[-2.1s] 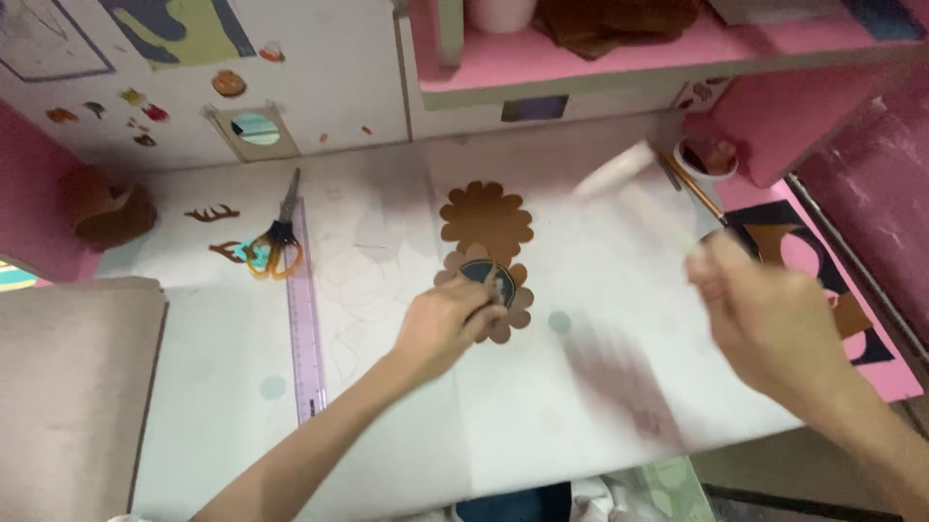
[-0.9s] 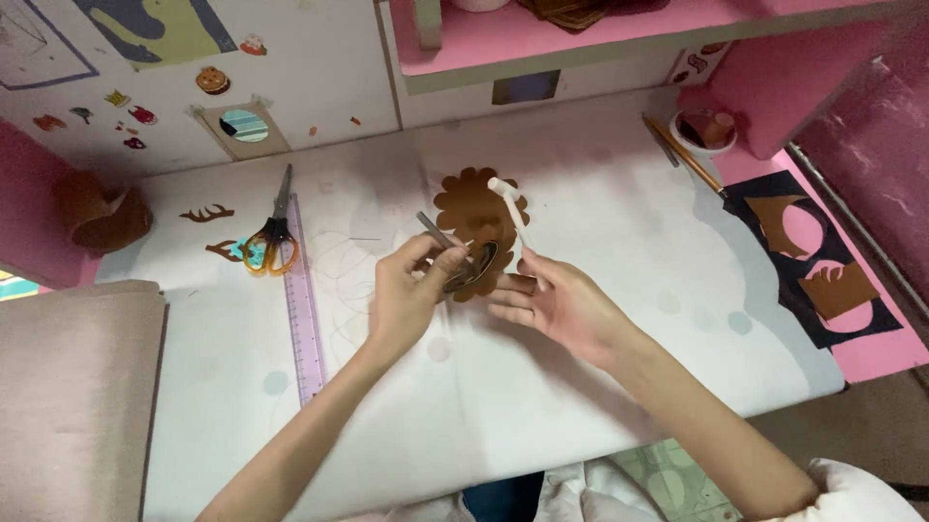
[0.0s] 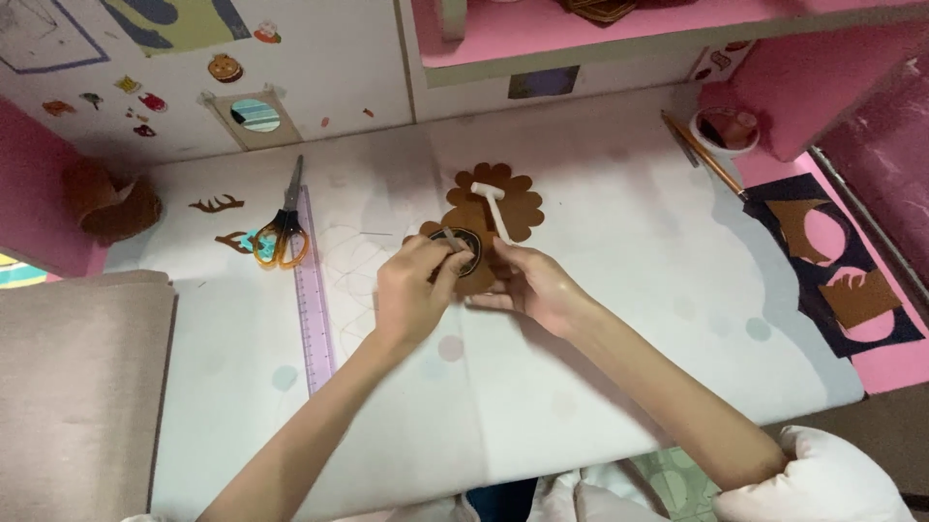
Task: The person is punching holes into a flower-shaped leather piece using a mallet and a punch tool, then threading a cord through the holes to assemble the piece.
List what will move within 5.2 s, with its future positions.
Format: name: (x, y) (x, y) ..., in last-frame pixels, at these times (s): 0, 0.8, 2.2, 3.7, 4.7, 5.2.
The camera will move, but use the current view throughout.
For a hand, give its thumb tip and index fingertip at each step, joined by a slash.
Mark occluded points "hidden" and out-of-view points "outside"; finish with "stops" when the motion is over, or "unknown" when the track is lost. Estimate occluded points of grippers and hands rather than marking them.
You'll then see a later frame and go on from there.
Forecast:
small white mallet: (496, 218) (535, 221) (537, 237) (636, 160) (531, 256) (681, 131)
thin metal punch tool: (453, 242) (462, 245) (468, 252) (467, 250) (468, 255) (413, 221)
left hand: (471, 250)/(459, 263) (467, 264)/(457, 271) (465, 265)/(455, 280) (464, 263)/(446, 293) (466, 268)/(451, 295) (438, 238)/(443, 248)
right hand: (487, 235)/(483, 258) (586, 229)/(574, 253) (595, 272)/(599, 277) (615, 252)/(612, 238) (581, 283)/(601, 279) (724, 190)/(709, 239)

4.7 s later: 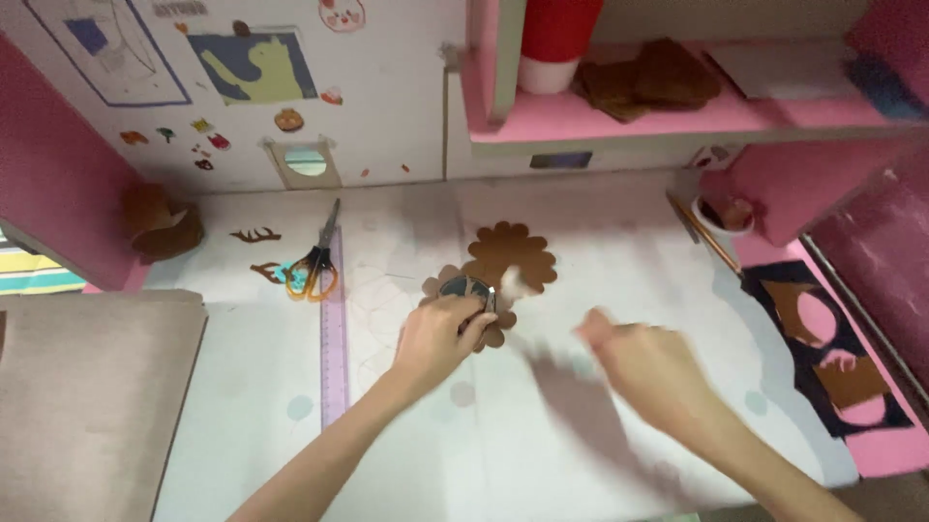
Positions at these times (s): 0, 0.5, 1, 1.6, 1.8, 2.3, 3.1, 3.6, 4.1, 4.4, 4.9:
small white mallet: (549, 306) (692, 210) (665, 236) (533, 284) (531, 283) (563, 260) (551, 298) (586, 282) (631, 277) (582, 266) (702, 209)
thin metal punch tool: (491, 300) (444, 265) (422, 255) (464, 277) (472, 284) (495, 307) stops
brown leather flower with black antler emblem: (469, 303) (468, 296) (450, 292) (484, 307) (480, 306) (477, 313) stops
left hand: (488, 312)/(472, 336) (465, 282)/(468, 291) (440, 262)/(449, 271) (486, 299)/(488, 299) (486, 305)/(486, 305) (494, 323)/(487, 324) (496, 320)/(482, 341) (495, 324)/(483, 334) (496, 319)/(473, 341) (494, 321)/(484, 331) (494, 321)/(479, 337)
right hand: (594, 335)/(613, 333) (730, 261)/(716, 303) (696, 281)/(687, 331) (545, 297)/(547, 323) (544, 298)/(544, 320) (583, 303)/(586, 332) (611, 344)/(629, 344) (649, 320)/(647, 331) (653, 333)/(635, 339) (633, 310)/(632, 325) (705, 291)/(682, 276)

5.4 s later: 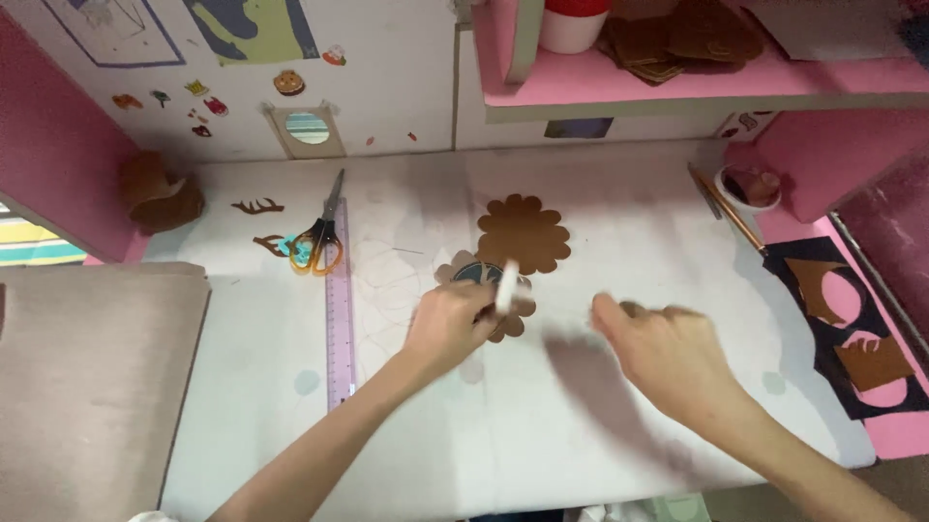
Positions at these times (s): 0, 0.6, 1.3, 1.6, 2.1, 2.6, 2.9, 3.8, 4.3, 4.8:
small white mallet: (552, 302) (725, 219) (720, 232) stops
thin metal punch tool: (505, 288) (505, 289) (489, 296) (489, 295) (487, 289) (491, 294) (489, 294) (441, 242) (269, 225) (267, 231)
left hand: (490, 310)/(490, 325) (500, 305)/(485, 315) (495, 306)/(477, 312) (493, 306)/(475, 313) (489, 301)/(471, 309) (494, 307)/(477, 314) (494, 309)/(477, 317) (454, 267)/(444, 268) (265, 237)/(254, 253) (301, 228)/(291, 234)
right hand: (615, 317)/(631, 313) (751, 238)/(759, 257) (515, 325)/(511, 319) (514, 334)/(509, 319) (512, 339)/(514, 323) (508, 319)/(510, 312) (505, 313)/(510, 308) (504, 308)/(508, 305) (508, 280)/(518, 272) (497, 305)/(514, 284)

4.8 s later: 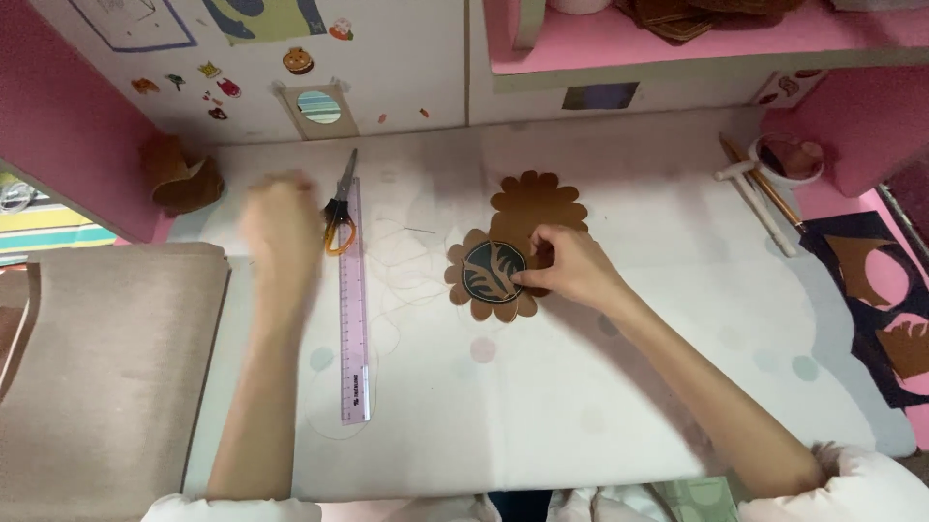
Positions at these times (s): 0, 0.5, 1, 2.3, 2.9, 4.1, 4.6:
brown leather flower with black antler emblem: (495, 273) (500, 263) (544, 198) (532, 216) (527, 220) (506, 244) (513, 236)
needle with thin tan thread: (420, 229) (425, 221) (432, 211) (499, 246) (498, 249) (493, 253) (495, 257)
left hand: (320, 204)/(311, 210) (406, 221)/(397, 214) (420, 205)/(428, 203) (482, 256)/(489, 250) (481, 256)/(487, 256) (481, 266)/(486, 266) (485, 261)/(485, 270)
right hand: (515, 281)/(533, 260) (512, 268)/(519, 259) (530, 219)/(538, 225) (521, 236)/(539, 248) (512, 241)/(526, 243) (513, 259)/(501, 245) (505, 258)/(512, 262)

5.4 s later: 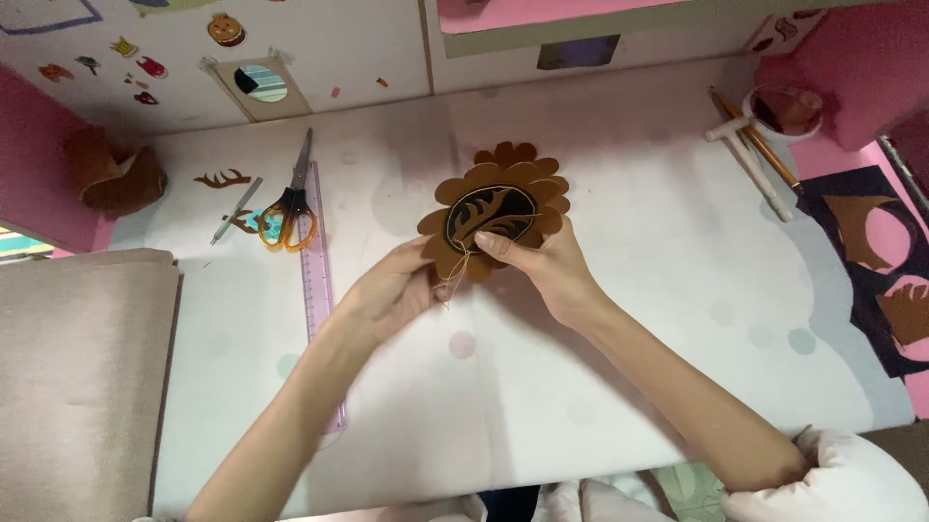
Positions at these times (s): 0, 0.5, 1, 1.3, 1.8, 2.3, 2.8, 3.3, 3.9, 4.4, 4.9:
brown leather flower with black antler emblem: (492, 219) (501, 227) (581, 162) (596, 155) (515, 212) (572, 171) (531, 205) (555, 185) (548, 187) (522, 211) (529, 203)
needle with thin tan thread: (447, 278) (431, 232) (297, 172) (206, 172) (454, 234) (251, 178) (468, 234) (346, 187) (385, 189) (457, 237) (408, 222)
left hand: (452, 238)/(463, 245) (423, 228)/(434, 232) (268, 167)/(272, 169) (200, 176)/(182, 193) (468, 258)/(481, 252) (259, 174)/(258, 173) (482, 258)/(493, 223) (336, 192)/(353, 181) (384, 201)/(395, 183) (454, 244)/(472, 232) (422, 226)/(429, 224)
right hand: (475, 232)/(477, 210) (476, 227)/(482, 212) (558, 167)/(561, 157) (577, 171)/(569, 147) (496, 216)/(500, 198) (546, 174)/(546, 165) (491, 206)/(514, 200) (521, 178)/(537, 182) (522, 181)/(533, 184) (488, 208)/(500, 207) (507, 203)/(508, 195)

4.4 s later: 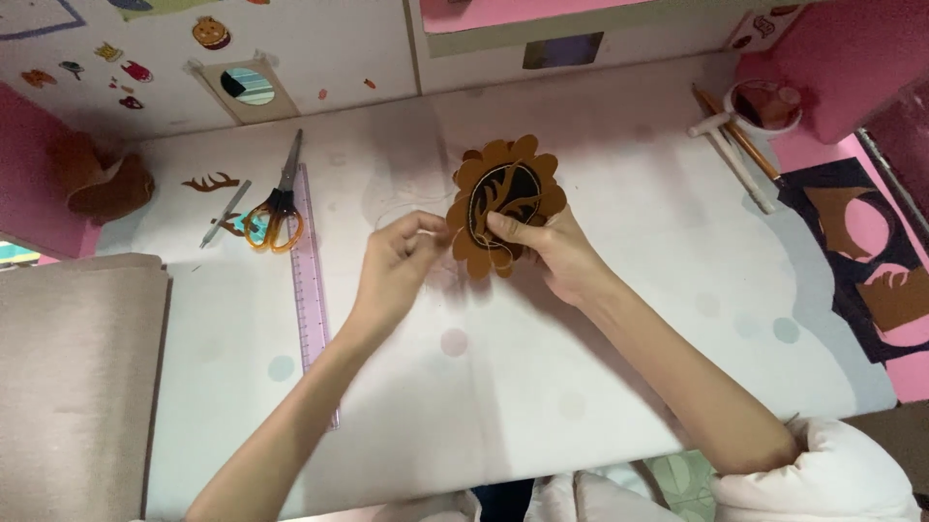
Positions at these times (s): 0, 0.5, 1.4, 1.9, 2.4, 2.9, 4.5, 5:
needle with thin tan thread: (443, 233) (394, 220) (480, 267) (480, 265) (481, 262) (462, 254) (430, 234) (430, 234)
left hand: (440, 241)/(457, 229) (409, 224)/(415, 221) (467, 279)/(475, 279) (464, 273)/(477, 273) (464, 267)/(476, 266) (455, 258)/(464, 260) unknown
right hand: (471, 204)/(484, 202) (491, 198)/(492, 191) (486, 237)/(507, 262) (478, 241)/(496, 262) (486, 232)/(476, 237) (474, 223)/(473, 218) (459, 197)/(493, 196) (469, 204)/(499, 206)

